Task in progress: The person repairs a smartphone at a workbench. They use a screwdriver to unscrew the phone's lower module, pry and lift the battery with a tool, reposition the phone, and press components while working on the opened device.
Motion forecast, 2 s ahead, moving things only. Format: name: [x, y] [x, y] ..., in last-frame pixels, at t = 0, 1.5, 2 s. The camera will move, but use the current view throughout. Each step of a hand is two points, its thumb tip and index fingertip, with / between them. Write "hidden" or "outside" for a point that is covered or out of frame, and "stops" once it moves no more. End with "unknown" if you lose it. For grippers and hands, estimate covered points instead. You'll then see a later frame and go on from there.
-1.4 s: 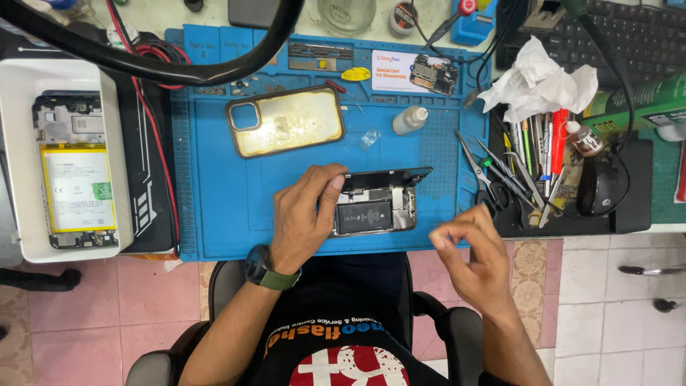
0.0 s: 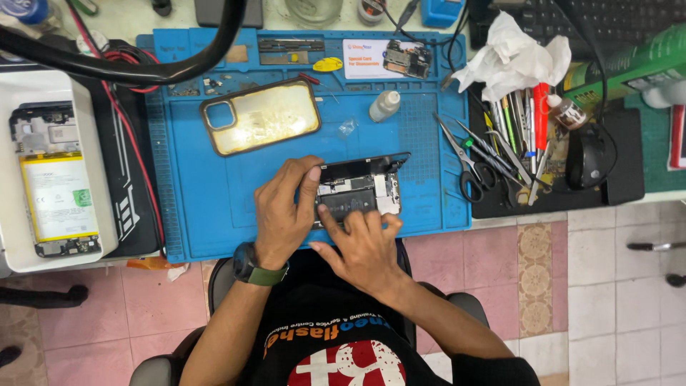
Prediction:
left hand: [313, 169]/[316, 163] [317, 177]/[316, 173] [334, 203]/[329, 185]
right hand: [316, 244]/[322, 207] [332, 238]/[344, 208] [435, 224]/[434, 230]

